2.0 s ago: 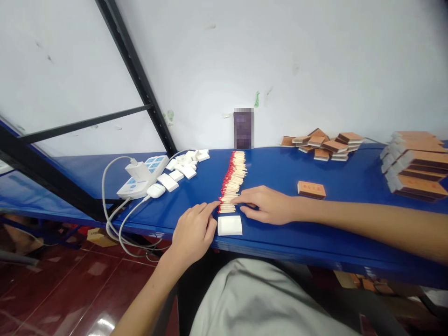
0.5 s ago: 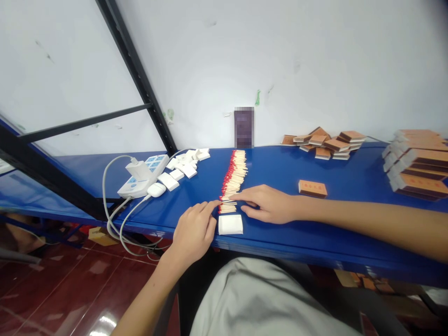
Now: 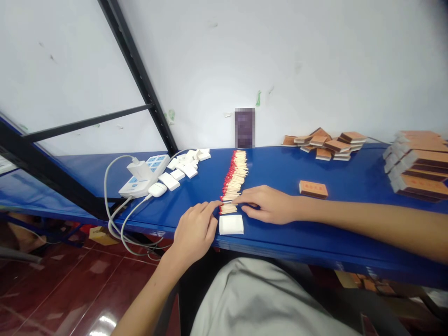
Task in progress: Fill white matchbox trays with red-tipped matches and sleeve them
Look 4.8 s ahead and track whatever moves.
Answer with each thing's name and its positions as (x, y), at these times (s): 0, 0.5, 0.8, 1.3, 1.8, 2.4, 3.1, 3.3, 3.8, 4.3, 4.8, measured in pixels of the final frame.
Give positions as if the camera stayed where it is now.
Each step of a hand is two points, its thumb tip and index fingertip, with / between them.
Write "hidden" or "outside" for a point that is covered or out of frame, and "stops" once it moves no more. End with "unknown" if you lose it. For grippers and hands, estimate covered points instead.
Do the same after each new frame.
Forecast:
left hand: (212, 215)/(221, 205) (212, 215)/(222, 205) (212, 216)/(218, 211) (211, 217)/(215, 218) (211, 216)/(220, 209) (210, 216)/(218, 213) (212, 216)/(220, 204) (211, 216)/(220, 206) (214, 213)/(221, 204) (226, 244)/(227, 225) (230, 245)/(227, 220)

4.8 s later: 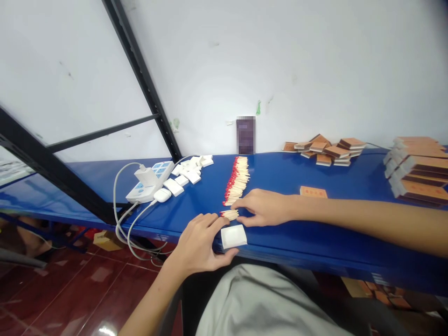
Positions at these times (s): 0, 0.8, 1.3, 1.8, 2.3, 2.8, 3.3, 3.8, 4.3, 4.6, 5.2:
small bunch of red-tipped matches: (230, 215) (230, 215) (229, 217) (231, 215) (232, 216) (231, 217) (231, 217) (230, 218) (230, 218) (231, 218) (240, 215)
right hand: (241, 221)/(238, 218) (239, 220)/(236, 219) (237, 219)/(233, 218) (238, 220)/(234, 219) (237, 219)/(233, 218) (237, 219)/(228, 220) (237, 217)/(230, 222) (237, 218)/(234, 219) (235, 217)/(231, 221) (243, 216)/(238, 218) (254, 214)/(248, 218)

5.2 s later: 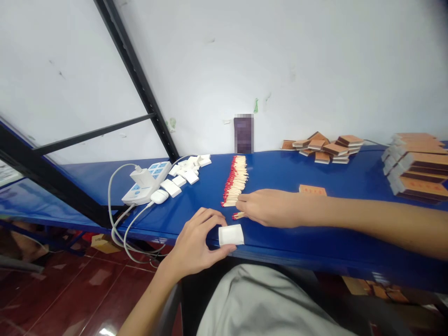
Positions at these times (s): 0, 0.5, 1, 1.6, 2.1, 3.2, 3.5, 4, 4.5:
white matchbox tray: (231, 235) (231, 234) (231, 234) (232, 232) (228, 233) (227, 232) (227, 232) (223, 229) (223, 229)
left hand: (233, 245)/(227, 229) (233, 244)/(228, 228) (233, 244)/(227, 229) (234, 241)/(227, 227) (234, 239)/(228, 227) (229, 240)/(224, 227) (228, 239)/(223, 227) (225, 236)/(220, 227) (224, 237)/(219, 228)
right hand: (253, 214)/(247, 218) (250, 216)/(248, 217) (250, 214)/(250, 217) (242, 213)/(249, 216) (239, 233)/(247, 236) (250, 218)/(254, 219) (253, 228)/(249, 232) (249, 221)/(247, 225) (250, 222)/(259, 223)

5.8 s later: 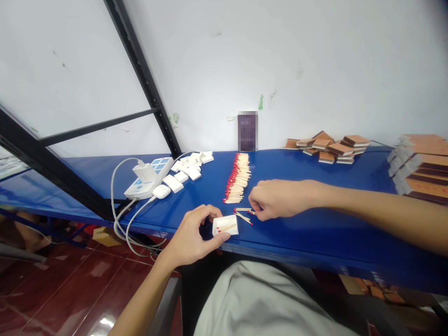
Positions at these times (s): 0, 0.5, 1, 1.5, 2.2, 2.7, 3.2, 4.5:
white matchbox tray: (225, 226) (225, 225) (225, 225) (228, 230) (230, 220) (230, 220) (230, 220) (235, 216)
left hand: (228, 233)/(222, 225) (227, 232)/(223, 224) (228, 232)/(222, 224) (229, 238)/(225, 225) (252, 283)/(247, 278) (248, 291)/(249, 287) (237, 287)/(247, 296) (226, 210)/(224, 207)
right hand: (263, 216)/(265, 216) (247, 218)/(249, 219) (251, 222)/(254, 222) (268, 224)/(272, 223) (265, 228)/(269, 232) (250, 221)/(244, 214) (253, 214)/(256, 218) (257, 211)/(262, 213)

